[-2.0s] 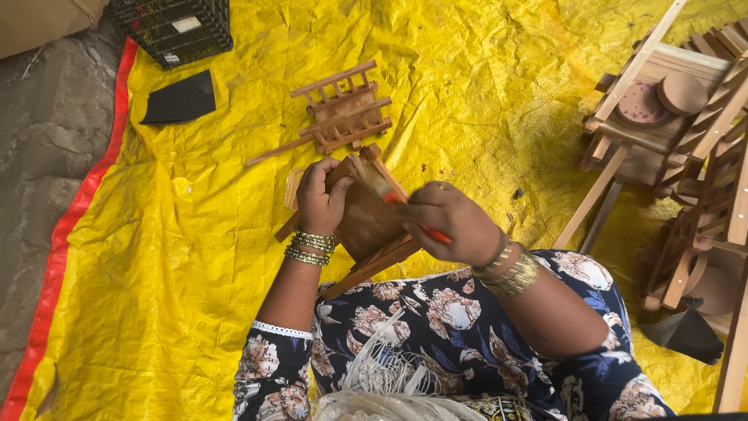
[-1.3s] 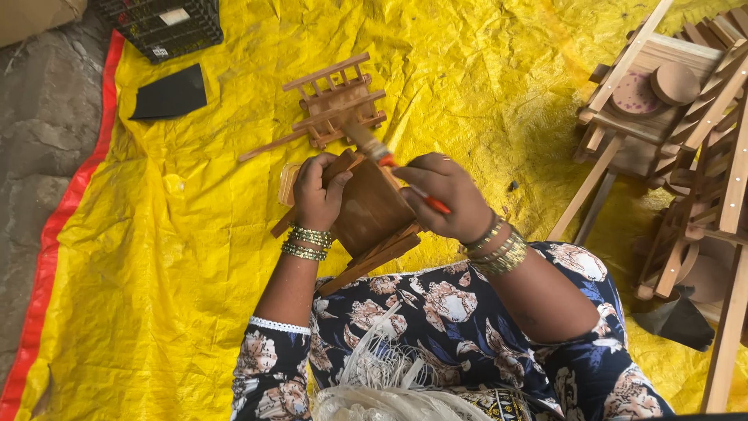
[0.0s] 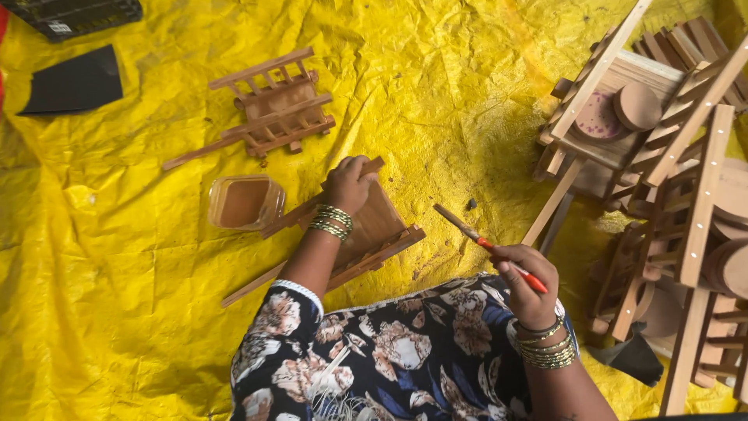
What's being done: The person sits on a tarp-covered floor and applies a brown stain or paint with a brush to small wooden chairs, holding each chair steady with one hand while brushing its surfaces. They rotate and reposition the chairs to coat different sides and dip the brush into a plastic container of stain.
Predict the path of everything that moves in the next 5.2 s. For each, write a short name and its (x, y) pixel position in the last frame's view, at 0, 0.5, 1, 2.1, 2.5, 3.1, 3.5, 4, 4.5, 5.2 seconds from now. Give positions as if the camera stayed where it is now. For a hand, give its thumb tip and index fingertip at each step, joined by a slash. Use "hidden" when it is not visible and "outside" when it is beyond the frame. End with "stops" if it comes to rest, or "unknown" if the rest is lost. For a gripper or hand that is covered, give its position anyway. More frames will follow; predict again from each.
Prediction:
orange-handled paintbrush: (485, 243) (492, 241) (498, 219) (392, 169) (382, 176) (389, 187) (372, 193) (368, 193) (414, 192) (486, 175)
small wooden cart with long pole: (369, 225) (366, 214) (365, 205) (383, 202) (383, 206) (385, 206) (383, 208) (381, 208) (389, 200) (392, 183)
left hand: (376, 173)/(367, 159) (369, 168)/(364, 143) (250, 248)/(237, 239) (367, 263)/(364, 254) (369, 263)/(366, 253) (369, 266)/(367, 258) (368, 268)/(366, 260) (368, 268)/(364, 259) (287, 266)/(271, 248) (254, 269)/(271, 276)
right hand: (501, 265)/(494, 252) (514, 259)/(507, 246) (515, 233)/(509, 220) (392, 165)/(391, 162) (384, 182)/(380, 174) (398, 202)/(391, 193) (386, 209)/(377, 198) (378, 200)/(370, 193) (423, 201)/(415, 192) (515, 193)/(505, 175)

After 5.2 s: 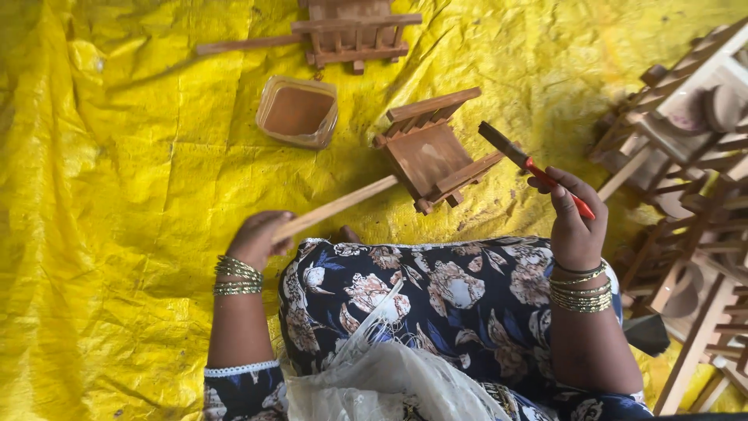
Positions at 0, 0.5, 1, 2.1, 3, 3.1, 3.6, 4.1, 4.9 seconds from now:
orange-handled paintbrush: (533, 168) (570, 168) (378, 126) (358, 98) (378, 91) (358, 100) (442, 131) (421, 238) (443, 197)
small wooden cart with long pole: (430, 158) (431, 143) (469, 116) (484, 120) (485, 118) (483, 120) (469, 113) (458, 111) (459, 118)
left hand: (282, 210)/(293, 221) (321, 218)/(328, 225) (404, 205)/(413, 207) (400, 224)/(411, 207) (396, 222)/(409, 203) (396, 222)/(410, 203) (363, 220)/(373, 198) (326, 200)/(330, 179) (316, 222)/(321, 186)
right hand: (557, 190)/(550, 172) (596, 195)/(588, 175) (384, 130)/(381, 123) (363, 89)/(365, 89) (382, 87)/(386, 82) (369, 112)/(359, 101) (463, 148)/(456, 142) (443, 258)/(439, 247) (453, 213)/(447, 204)

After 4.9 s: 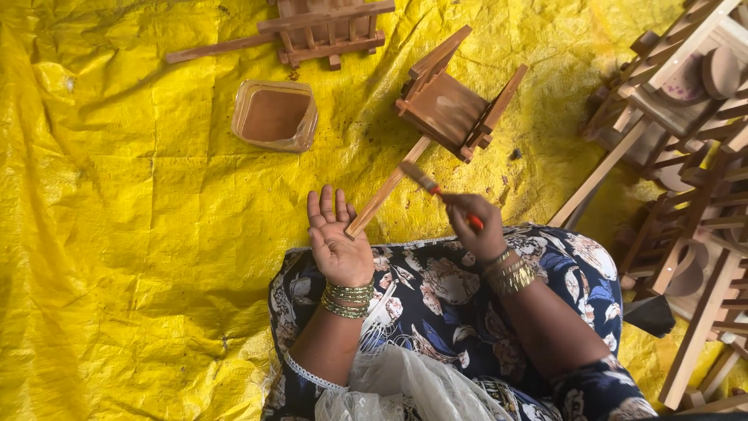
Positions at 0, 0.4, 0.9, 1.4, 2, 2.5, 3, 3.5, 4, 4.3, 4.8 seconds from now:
orange-handled paintbrush: (438, 192) (416, 239) (433, 200) (413, 233) (407, 255) (421, 224) (489, 167) (496, 150) (435, 167) (417, 173) (415, 229)
small wooden cart with long pole: (448, 110) (448, 109) (447, 111) (447, 112) (449, 108) (453, 105) (458, 106) (480, 86) (459, 126) stops
left hand: (309, 230)/(311, 192) (307, 235)/(311, 194) (307, 241)/(312, 197) (308, 241)/(313, 194) (308, 234)/(305, 186) (364, 233)/(339, 182) (400, 215)/(414, 207) (460, 51)/(460, 34) (356, 154)/(353, 136) (359, 171)/(352, 159) (362, 173)/(355, 160)
right hand: (450, 207)/(444, 199) (438, 260)/(428, 256) (448, 212)/(440, 204) (430, 249)/(421, 242) (430, 280)/(419, 267) (442, 239)/(432, 229) (501, 189)/(497, 173) (500, 173)/(499, 155) (442, 187)/(439, 172) (425, 190)/(422, 177) (435, 264)/(427, 238)

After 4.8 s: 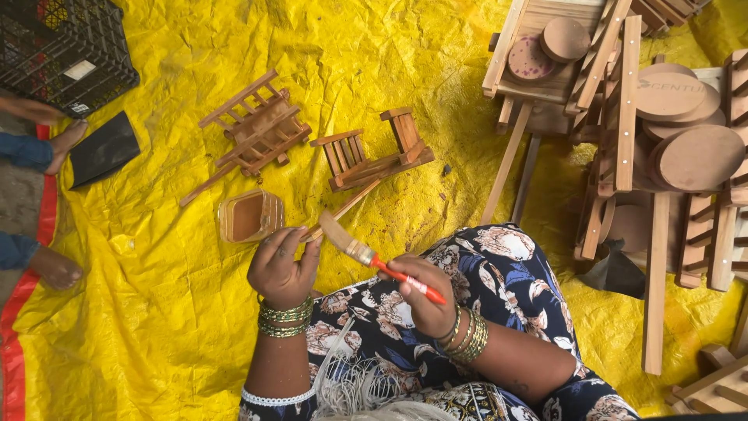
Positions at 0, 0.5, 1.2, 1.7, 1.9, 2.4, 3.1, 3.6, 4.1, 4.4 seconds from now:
orange-handled paintbrush: (378, 263) (394, 231) (395, 228) (378, 218) (376, 217) (383, 210) (419, 158) (424, 158) (428, 154) (428, 147)
small wooden cart with long pole: (380, 167) (381, 168) (377, 163) (371, 157) (371, 156) (371, 151) (386, 147) stops
left hand: (314, 235)/(302, 228) (321, 229)/(309, 220) (311, 217)/(297, 209) (294, 221)/(280, 217) (291, 225)/(279, 221) (305, 192)/(291, 187) (372, 85)/(357, 92) (379, 81)/(367, 91) (374, 92)/(371, 74) (377, 82)/(369, 83)
right hand: (406, 288)/(392, 267) (410, 253)/(402, 238) (413, 248)/(411, 237) (396, 229)/(387, 225) (395, 226)/(386, 223) (399, 225)/(394, 216) (424, 181)/(418, 161) (435, 184)/(428, 165) (433, 179)/(426, 160) (436, 168)/(426, 151)

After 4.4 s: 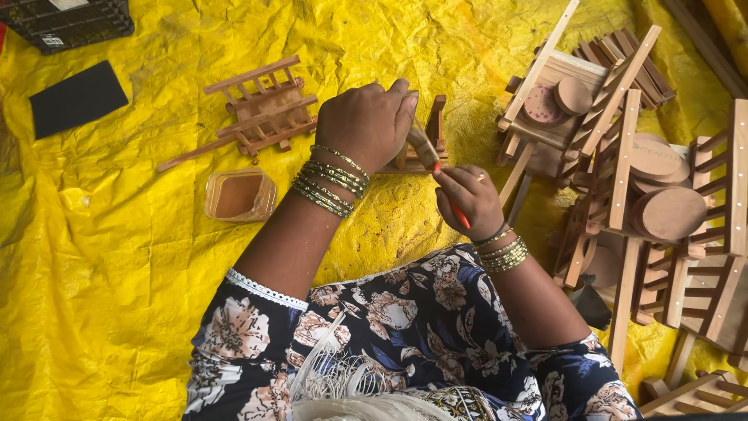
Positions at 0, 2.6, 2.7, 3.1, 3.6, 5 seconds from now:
orange-handled paintbrush: (437, 167) (440, 179) (434, 178) (420, 189) (438, 190) (471, 204)
right hand: (439, 188)/(436, 170) (442, 203)/(440, 187) (436, 196)/(434, 181) (419, 204)/(418, 192) (437, 210)/(438, 193) (480, 226)/(472, 208)

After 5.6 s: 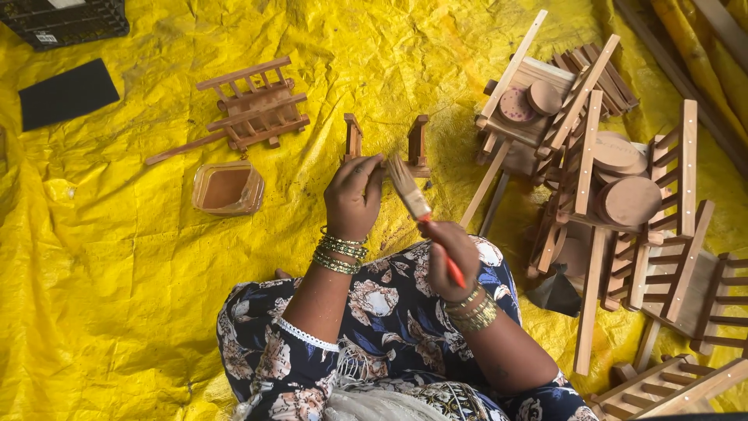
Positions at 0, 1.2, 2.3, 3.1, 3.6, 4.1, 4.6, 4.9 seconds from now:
orange-handled paintbrush: (425, 220) (452, 238) (447, 236) (477, 222) (465, 227) (467, 237) (488, 229) (442, 223)
left hand: (380, 169)/(380, 153) (393, 178)/(395, 161) (405, 180)/(400, 166) (414, 179)/(407, 166) (416, 180)/(410, 167) (420, 182)/(418, 169) (424, 181)/(419, 168) (422, 184)/(418, 174)
right hand: (437, 241)/(431, 225) (459, 250)/(451, 239) (457, 252)/(455, 239) (475, 240)/(482, 220) (458, 244)/(458, 234) (462, 259)/(454, 246) (479, 244)/(477, 234) (440, 254)/(438, 235)

